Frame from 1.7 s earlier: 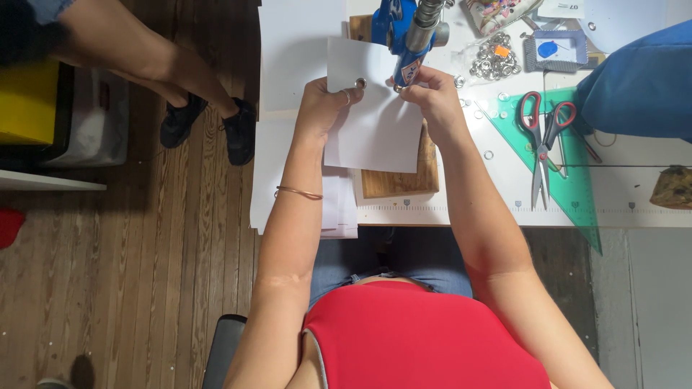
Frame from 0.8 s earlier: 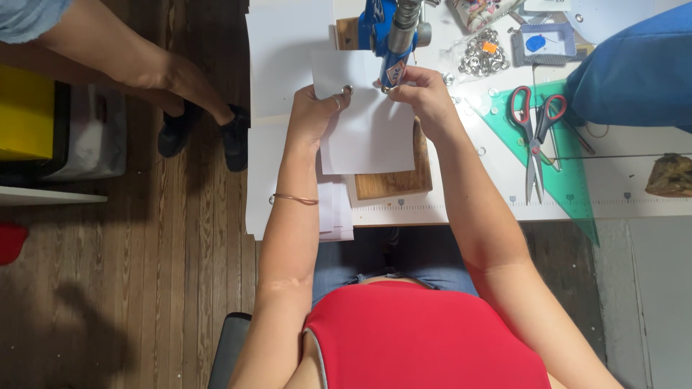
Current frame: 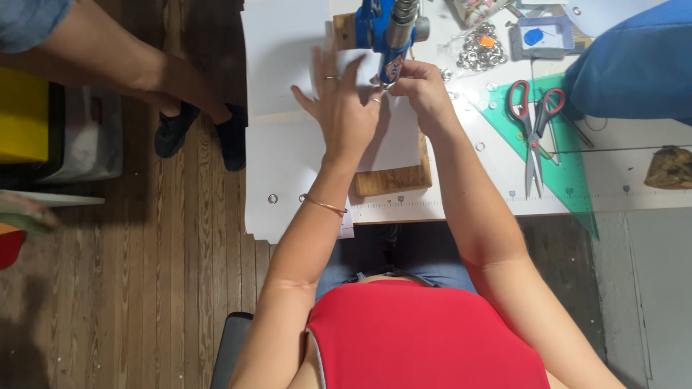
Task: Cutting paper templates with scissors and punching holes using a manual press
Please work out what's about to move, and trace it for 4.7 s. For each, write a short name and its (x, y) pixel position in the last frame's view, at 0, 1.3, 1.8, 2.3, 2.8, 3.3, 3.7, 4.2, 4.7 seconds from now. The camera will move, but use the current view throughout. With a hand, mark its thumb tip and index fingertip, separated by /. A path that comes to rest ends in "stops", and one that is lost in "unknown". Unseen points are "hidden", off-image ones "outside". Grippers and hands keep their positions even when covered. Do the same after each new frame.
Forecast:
white paper sheet with two metal eyelets: (381, 117) (388, 127) (391, 120) (389, 121) (388, 126) stops
blue manual lever press on wooden base: (384, 32) hidden hidden (378, 21) outside outside outside outside (377, 13)
left hand: (377, 91)/(360, 53) (383, 89)/(380, 75) (379, 89)/(379, 82) (376, 97)/(378, 82) (386, 92)/(379, 83) (384, 89)/(378, 80) (386, 92)/(382, 84) (387, 95)/(380, 92) (386, 94)/(377, 86)

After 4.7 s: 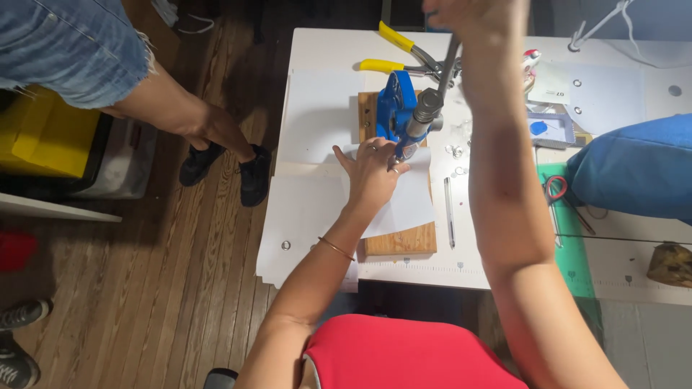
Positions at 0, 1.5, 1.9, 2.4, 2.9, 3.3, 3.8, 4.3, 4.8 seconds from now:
white paper sheet with two metal eyelets: (402, 194) (340, 201) (307, 227) (319, 225) stops
left hand: (403, 168)/(396, 161) (308, 202)/(314, 199) (266, 255)/(275, 253) (306, 184)/(312, 161) (323, 170)/(330, 147) (320, 156)/(327, 153) (323, 158)/(324, 158) (330, 171)/(330, 155) (328, 167)/(330, 153)
right hand: (431, 19)/outside (379, 203)/(378, 200) (349, 245)/(342, 250) (341, 257)/(339, 248) (341, 254)/(340, 245) stops

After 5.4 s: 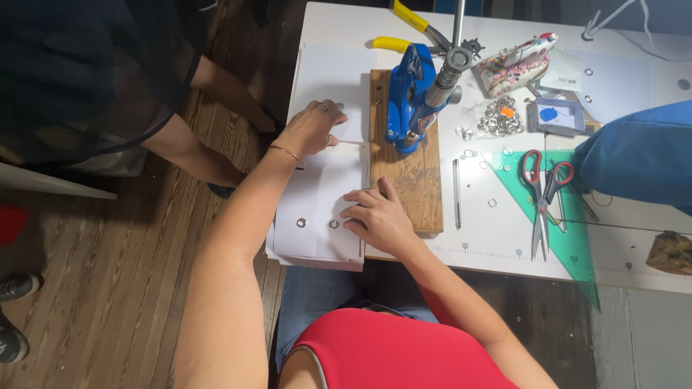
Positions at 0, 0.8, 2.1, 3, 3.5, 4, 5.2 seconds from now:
blue manual lever press on wooden base: (412, 99) (412, 99) (432, 111) (427, 118) stops
plain white paper sheet: (332, 91) (332, 91) (332, 91) (332, 91) (347, 101) (395, 181) (401, 208)
left hand: (336, 139)/(341, 122) (333, 133)/(335, 129) (392, 150)/(382, 111) (334, 93)/(327, 46) (328, 67)/(326, 59) (386, 230)/(391, 232) (391, 209)/(387, 205)
right hand: (343, 223)/(347, 216) (341, 222)/(339, 203) (412, 126)/(423, 137) (410, 204)/(411, 194) (406, 200)/(407, 195) (458, 196)/(450, 172) (427, 213)/(452, 198)

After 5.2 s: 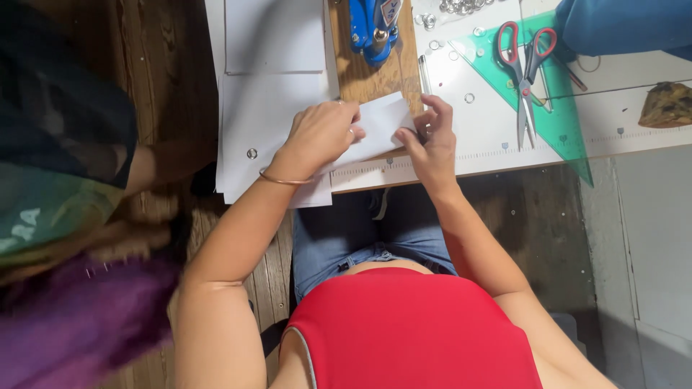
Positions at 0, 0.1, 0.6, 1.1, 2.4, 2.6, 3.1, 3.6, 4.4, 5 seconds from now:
plain white paper sheet: (370, 129) (370, 127) (361, 120) (360, 116) (350, 97) stops
left hand: (359, 132)/(355, 130) (355, 128)/(348, 128) (352, 113)/(345, 113) (351, 110)/(340, 108) (313, 99)/(299, 102) (329, 102)/(325, 67) (339, 101)/(335, 81) (334, 83)/(338, 80) (347, 104)/(341, 81) (337, 95)/(340, 86)
right hand: (399, 126)/(423, 102) (397, 124)/(409, 106) (360, 172)/(349, 133) (358, 173)/(346, 133) (346, 140)/(347, 107) (344, 141)/(347, 105) (351, 123)/(353, 98) (355, 122)/(356, 95) (365, 108)/(353, 90) (364, 129)/(350, 121)

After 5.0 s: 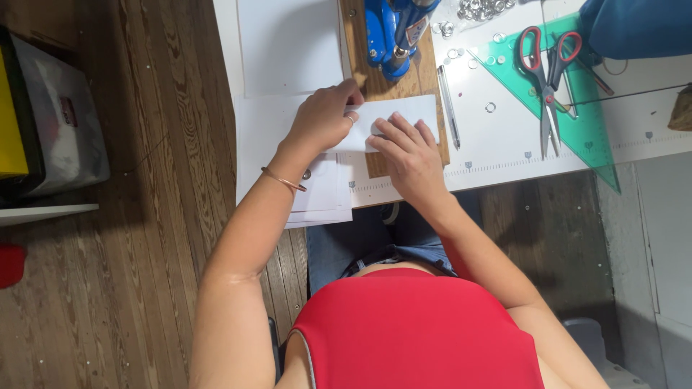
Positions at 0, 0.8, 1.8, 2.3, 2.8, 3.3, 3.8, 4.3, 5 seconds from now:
plain white paper sheet: (374, 124) (375, 124) (375, 125) (375, 126) (375, 130) (396, 170) (396, 178) (399, 165) (399, 162)
left hand: (355, 114)/(358, 104) (372, 127)/(381, 122) (386, 142)/(394, 138) (376, 145)/(389, 141) (390, 168)/(382, 152) (398, 185)/(391, 188) (391, 156)/(386, 152) (398, 143)/(388, 144) (401, 140)/(389, 142)
right hand: (384, 147)/(369, 140) (387, 151)/(378, 151) (406, 167)/(405, 138) (425, 170)/(423, 144) (414, 170)/(419, 140) (429, 181)/(425, 179) (437, 164)/(444, 161) (416, 188)/(430, 154) (418, 182)/(432, 153)

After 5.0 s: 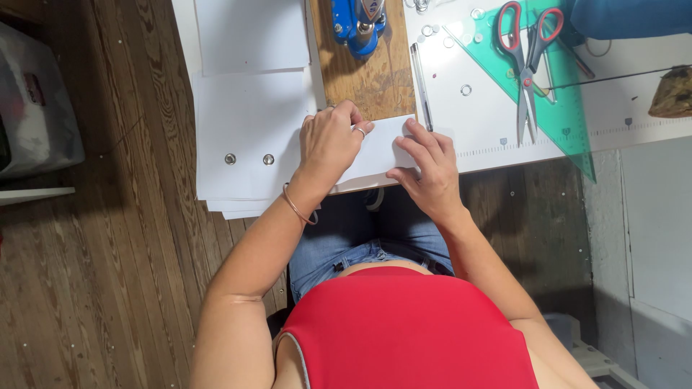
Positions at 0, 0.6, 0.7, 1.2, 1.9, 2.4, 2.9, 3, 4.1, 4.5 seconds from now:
scissors with red and gray handles: (527, 70) (527, 70) (527, 70) (527, 70) (527, 70) (527, 70) (522, 71) (514, 71) (445, 108) (431, 122)
left hand: (369, 124)/(357, 126) (363, 123)/(356, 125) (362, 124)/(356, 126) (361, 123)/(356, 125) (365, 152)/(375, 138) (365, 154)/(374, 142) (359, 156)/(373, 149) (358, 156)/(372, 149) (363, 154)/(370, 145) (364, 154)/(367, 149)
right hand: (383, 170)/(397, 139) (382, 169)/(396, 138) (382, 169)/(396, 138) (382, 169)/(396, 138) (399, 169)/(404, 145) (497, 132)/(496, 128) (529, 122)/(532, 104) (515, 115)/(519, 116) (399, 115)/(404, 113) (388, 133)/(392, 133)

